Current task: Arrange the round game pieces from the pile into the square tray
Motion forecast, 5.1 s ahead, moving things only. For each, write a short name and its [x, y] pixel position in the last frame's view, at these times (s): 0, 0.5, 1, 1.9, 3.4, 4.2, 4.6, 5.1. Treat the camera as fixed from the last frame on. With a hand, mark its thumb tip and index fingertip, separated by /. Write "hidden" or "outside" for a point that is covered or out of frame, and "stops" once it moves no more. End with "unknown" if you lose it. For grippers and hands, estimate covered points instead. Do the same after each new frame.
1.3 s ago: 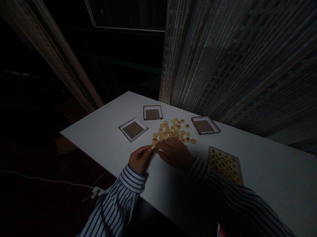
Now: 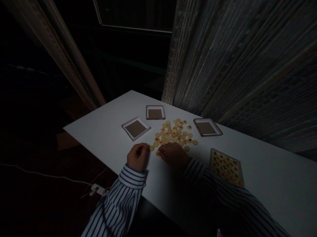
left hand: [146, 146]/[146, 145] [147, 147]/[148, 147] [150, 149]/[150, 146] [151, 149]/[151, 144] [146, 143]/[146, 142] [146, 143]/[146, 144] [146, 144]/[147, 146] [139, 142]/[142, 143]
right hand: [160, 153]/[160, 153] [159, 153]/[157, 152] [158, 153]/[158, 153] [159, 150]/[158, 149] [157, 147]/[156, 147] [150, 150]/[150, 145] [148, 151]/[148, 147] [149, 151]/[150, 148]

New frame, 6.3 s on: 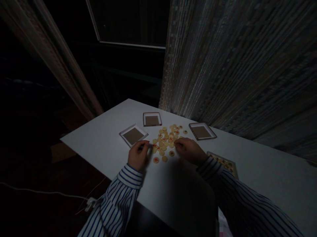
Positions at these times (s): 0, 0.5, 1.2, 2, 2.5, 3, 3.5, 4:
left hand: [148, 143]/[149, 143] [152, 140]/[152, 141] [155, 141]/[154, 142] [150, 138]/[151, 141] [151, 139]/[151, 141] [151, 139]/[151, 141] [153, 140]/[153, 142] [162, 151]/[161, 144]
right hand: [177, 146]/[174, 145] [188, 140]/[185, 141] [191, 134]/[189, 135] [165, 158]/[166, 155] [164, 162]/[164, 157] [166, 154]/[167, 154] [166, 145]/[167, 146] [165, 146]/[165, 145]

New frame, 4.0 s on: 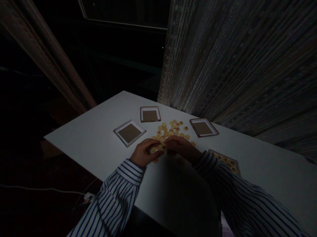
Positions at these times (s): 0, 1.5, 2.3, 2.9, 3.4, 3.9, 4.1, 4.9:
round wooden piece with dark character: [162, 145] [169, 163] [169, 164] hidden hidden hidden hidden hidden
round wooden piece with red character: hidden hidden hidden [183, 155] [185, 157] [185, 160] stops
left hand: [162, 152]/[161, 143] [170, 168]/[169, 162] [171, 168]/[169, 162] [178, 167]/[177, 159] [181, 166]/[181, 156] [184, 164]/[183, 157] [185, 165]/[183, 158] [185, 165]/[182, 159]
right hand: [165, 146]/[166, 145] [185, 149]/[183, 149] [185, 164]/[181, 161] [184, 158]/[180, 156] [186, 160]/[182, 160] [186, 159]/[184, 164] [187, 159]/[185, 163] [188, 162]/[186, 161]

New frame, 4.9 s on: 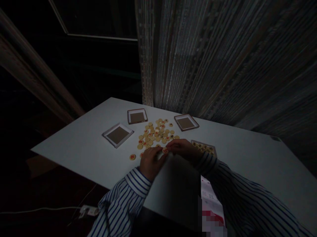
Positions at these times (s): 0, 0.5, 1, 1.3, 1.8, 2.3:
round wooden piece with red character: [165, 151] [167, 151] [172, 152] [179, 153] [189, 144] [193, 146]
left hand: [166, 154]/[163, 150] [169, 154]/[167, 148] [178, 156]/[173, 149] [186, 156]/[181, 150] [196, 146]/[191, 143] [195, 143]/[194, 142]
right hand: [166, 150]/[166, 150] [172, 150]/[169, 150] [193, 140]/[189, 139] [200, 140]/[195, 138] [205, 140]/[200, 140] [204, 146]/[198, 145]

